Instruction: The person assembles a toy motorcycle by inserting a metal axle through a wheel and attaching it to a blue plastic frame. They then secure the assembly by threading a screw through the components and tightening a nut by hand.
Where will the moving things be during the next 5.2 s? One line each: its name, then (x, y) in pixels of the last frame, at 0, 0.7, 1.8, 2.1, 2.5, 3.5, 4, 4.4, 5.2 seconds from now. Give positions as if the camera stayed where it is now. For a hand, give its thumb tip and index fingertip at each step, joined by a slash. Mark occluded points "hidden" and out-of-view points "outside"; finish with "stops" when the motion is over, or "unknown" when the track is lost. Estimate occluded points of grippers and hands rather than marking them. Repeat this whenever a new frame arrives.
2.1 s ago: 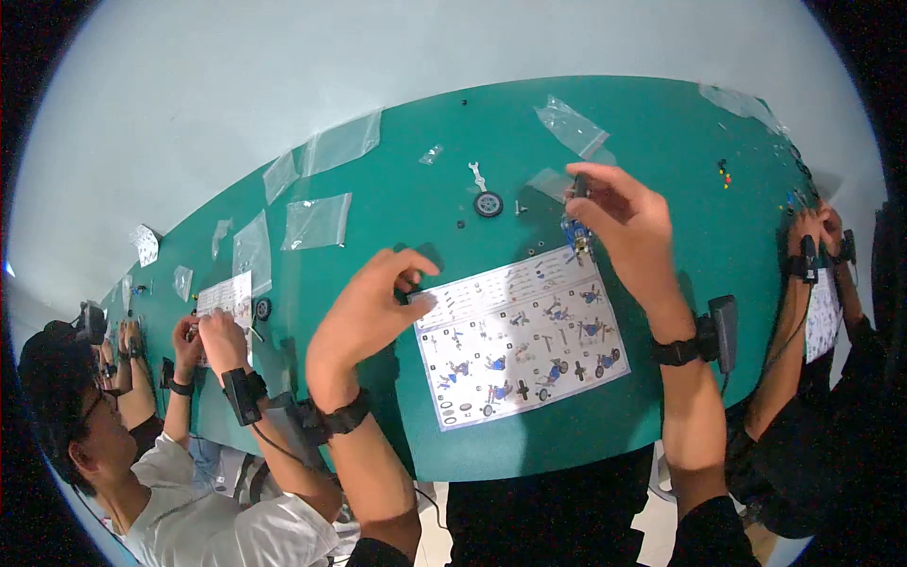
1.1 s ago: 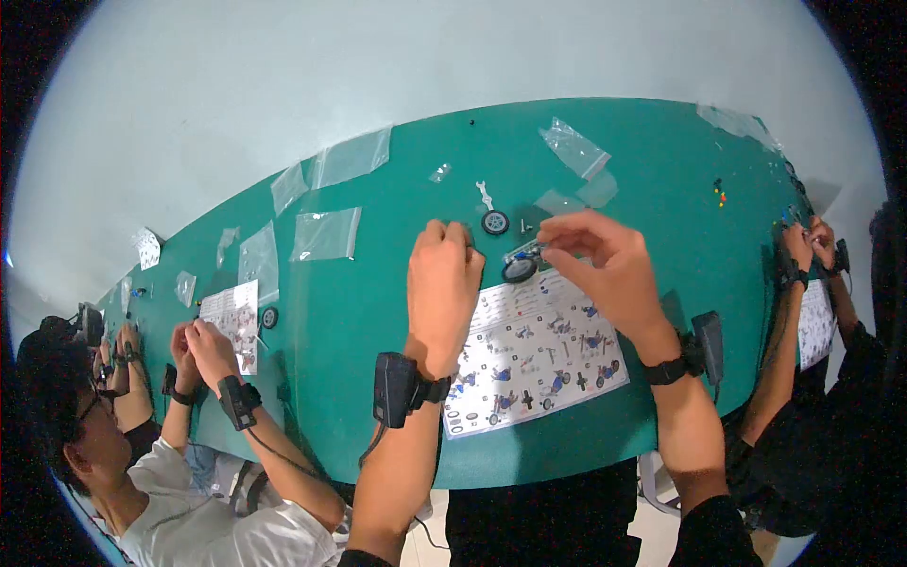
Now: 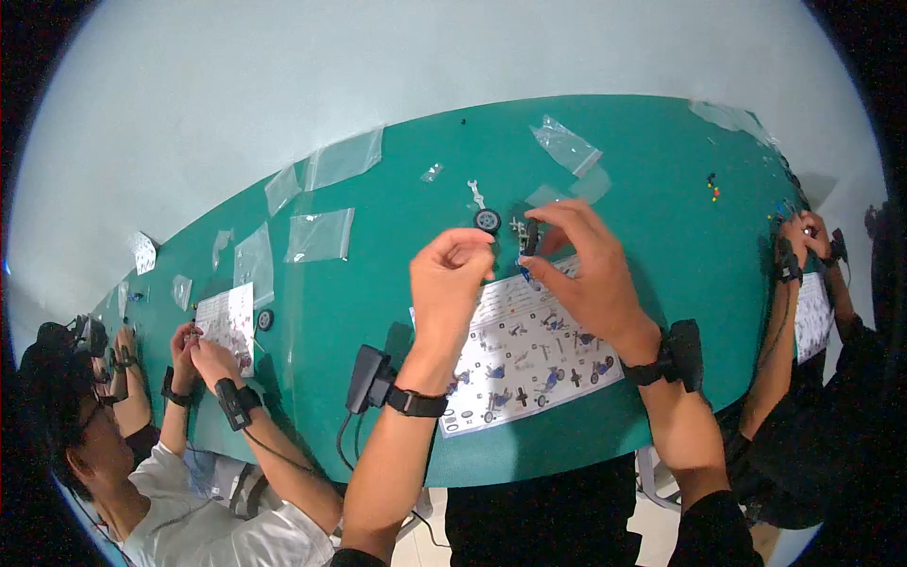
toy motorcycle assembly with blue frame and black wheel: (530, 247) (520, 255) (530, 253) (531, 252) (530, 248) (530, 265) (516, 272) (518, 265) (527, 269)
left hand: (488, 253)/(489, 239) (505, 253)/(506, 236) (523, 271)/(525, 246) (527, 285)/(520, 237) (527, 288)/(517, 230) (515, 276)/(514, 255) (501, 256)/(492, 246) (503, 249)/(495, 237) (512, 268)/(510, 230)
right hand: (531, 263)/(534, 215) (521, 275)/(524, 223) (533, 269)/(532, 220) (535, 265)/(531, 217) (537, 255)/(530, 214) (527, 271)/(519, 231) (523, 275)/(515, 244) (522, 271)/(518, 228) (517, 279)/(519, 232)

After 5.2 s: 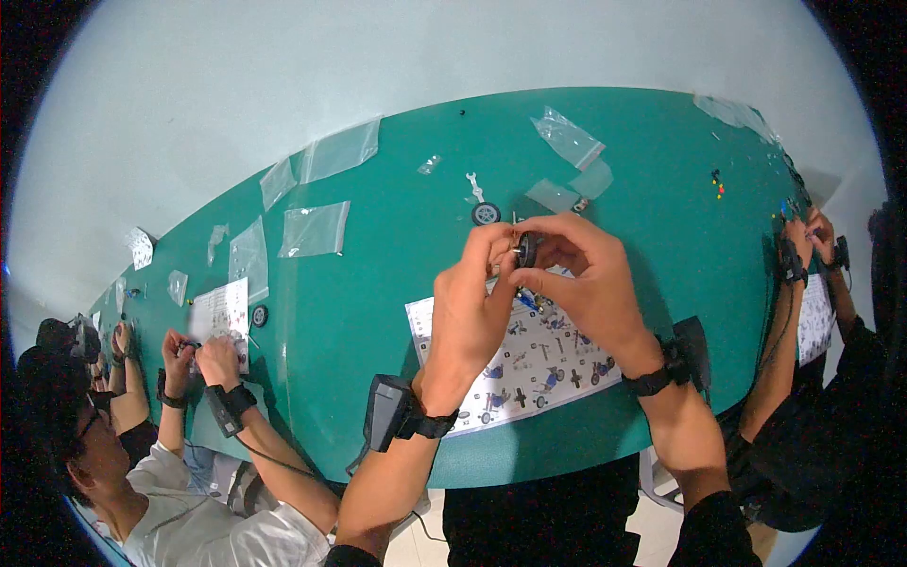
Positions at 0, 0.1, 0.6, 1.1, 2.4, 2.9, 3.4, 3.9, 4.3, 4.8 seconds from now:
toy motorcycle assembly with blue frame and black wheel: (527, 266) (528, 265) (529, 263) (532, 264) (525, 286) (524, 293) (516, 287) (520, 270) (510, 272) (501, 269)
left hand: (511, 265)/(510, 226) (513, 265)/(510, 226) (516, 261)/(509, 230) (514, 263)/(515, 232) (515, 260)/(521, 249) (511, 269)/(517, 256) (504, 268)/(516, 251) (532, 290)/(529, 246) (510, 283)/(517, 251) (502, 278)/(512, 250)
right hand: (517, 277)/(519, 228) (517, 275)/(521, 226) (519, 264)/(519, 227) (522, 263)/(520, 226) (540, 274)/(538, 240) (541, 281)/(539, 255) (542, 278)/(534, 244) (547, 270)/(547, 233) (534, 272)/(533, 243) (535, 271)/(523, 239)

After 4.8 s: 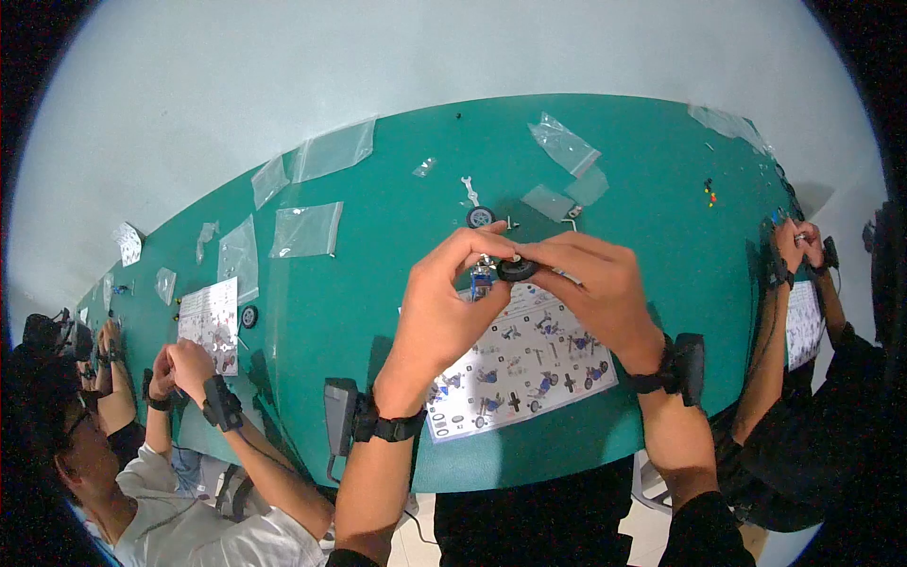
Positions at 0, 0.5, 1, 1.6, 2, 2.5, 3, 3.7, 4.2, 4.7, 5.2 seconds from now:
toy motorcycle assembly with blue frame and black wheel: (499, 274) (505, 264) (509, 264) (511, 240) (512, 233) (511, 237) (490, 247) (425, 231) (472, 237) (513, 242) (546, 282)
left hand: (499, 283)/(510, 255) (514, 270)/(511, 248) (486, 249)/(496, 236) (474, 234)/(490, 229) (469, 236)/(487, 233) (466, 239)/(484, 230) (467, 240)/(467, 223) (415, 233)/(398, 216) (459, 243)/(447, 221) (501, 264)/(502, 248) (535, 294)/(536, 267)
right hand: (533, 276)/(522, 244) (531, 257)/(528, 234) (514, 276)/(525, 235) (529, 260)/(530, 231) (538, 243)/(536, 223) (538, 246)/(535, 228) (535, 257)/(530, 218) (549, 259)/(554, 246) (543, 266)/(547, 260) (567, 232)/(570, 224) (550, 262)/(546, 255)

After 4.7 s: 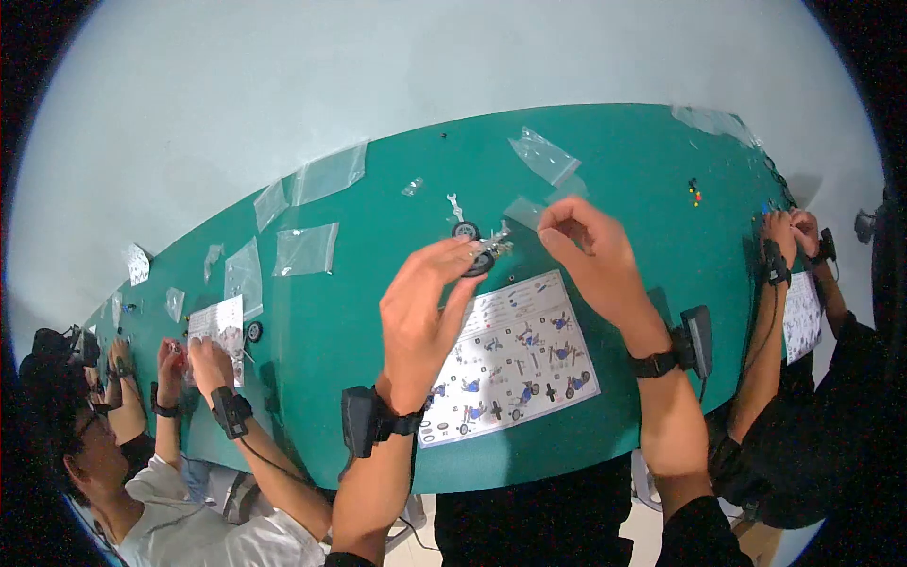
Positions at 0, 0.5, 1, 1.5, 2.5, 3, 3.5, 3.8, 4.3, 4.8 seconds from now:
toy motorcycle assembly with blue frame and black wheel: (485, 254) (517, 289) (521, 298) (505, 296) (498, 271) (497, 268) (497, 271) (501, 267) (496, 265) (504, 272)
small silver nut: hidden (514, 271) (518, 276) (509, 273) (508, 252) (502, 257) (506, 262) (505, 260) (504, 257) hidden
left hand: (476, 274)/(474, 259) (509, 301)/(506, 275) (507, 306)/(508, 283) (493, 295)/(492, 260) (492, 270)/(485, 241) (501, 279)/(486, 246) (498, 283)/(489, 248) (503, 284)/(492, 251) (498, 277)/(485, 247) (507, 286)/(495, 256)
right hand: (538, 241)/(542, 234) (520, 270)/(518, 264) (522, 278)/(516, 275) (515, 273)/(509, 270) (509, 256)/(508, 247) (508, 261)/(509, 248) (515, 262)/(516, 249) (514, 257)/(517, 254) (512, 255)/(510, 246) (517, 254)/(517, 258)

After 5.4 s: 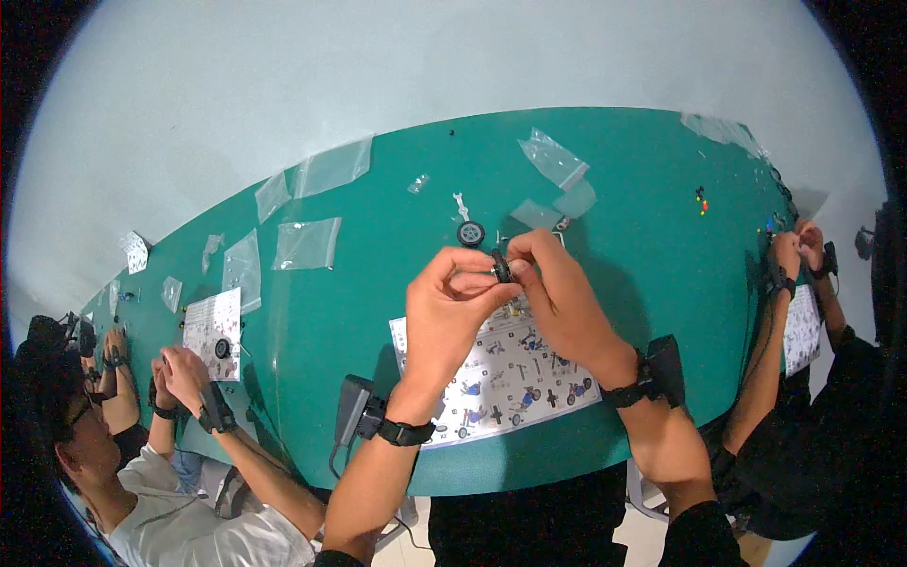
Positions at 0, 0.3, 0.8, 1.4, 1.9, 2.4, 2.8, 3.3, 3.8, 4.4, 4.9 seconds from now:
left hand: (510, 286)/(494, 256) (517, 301)/(505, 255) (505, 287)/(492, 258) (504, 290)/(497, 273) (511, 300)/(502, 276) (505, 287)/(492, 268) (504, 293)/(495, 272) (508, 291)/(499, 270) (508, 300)/(503, 273) (507, 300)/(504, 264) (502, 291)/(512, 258)
right hand: (516, 264)/(515, 254) (521, 266)/(522, 262) (520, 272)/(523, 261) (515, 277)/(519, 267) (521, 270)/(526, 303) (520, 274)/(522, 259) (521, 275)/(519, 266) (522, 279)/(515, 269) (524, 275)/(529, 288) (536, 304)/(542, 305) (554, 239)/(548, 252)

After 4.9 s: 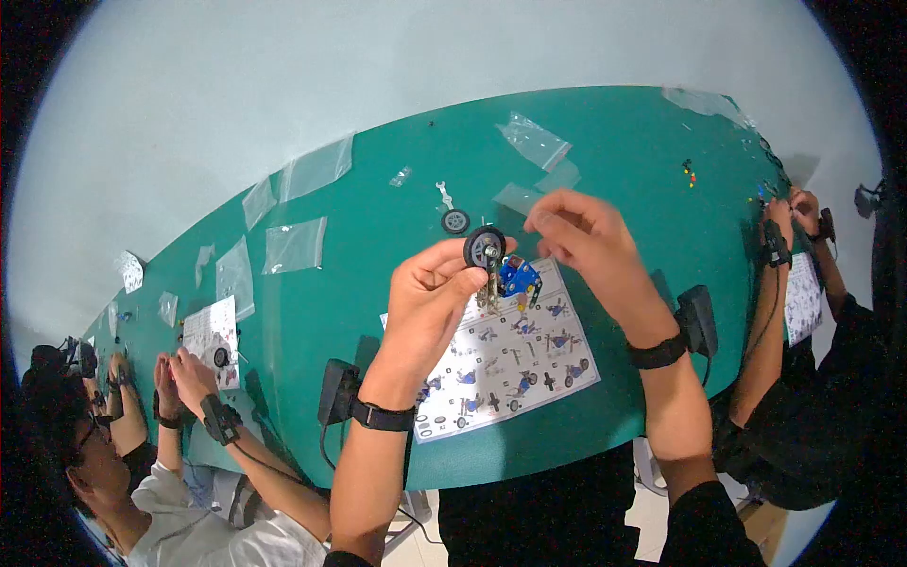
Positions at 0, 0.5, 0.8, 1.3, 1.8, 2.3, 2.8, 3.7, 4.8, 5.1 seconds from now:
toy motorcycle assembly with blue frame and black wheel: (499, 268) (501, 274) (495, 267) (487, 275) (479, 272) (478, 247) (486, 257) (406, 229) (474, 227) (471, 226)
silver L-shaped hex key: hidden hidden hidden hidden hidden hidden hidden (546, 217) (495, 234) (481, 243)
left hand: (485, 275)/(494, 241) (475, 273)/(496, 242) (477, 277)/(492, 241) (494, 302)/(471, 259) (493, 299)/(460, 263) (486, 279)/(457, 247) (481, 285)/(489, 249) (387, 231)/(394, 226) (454, 244)/(461, 230) (460, 247)/(459, 232)
right hand: (536, 219)/(530, 232) (516, 254)/(519, 245) (507, 283)/(516, 245) (498, 290)/(502, 256) (495, 308)/(493, 268) (505, 262)/(503, 242) (524, 252)/(511, 233) (550, 230)/(559, 216) (509, 233)/(506, 223) (498, 248)/(499, 239)

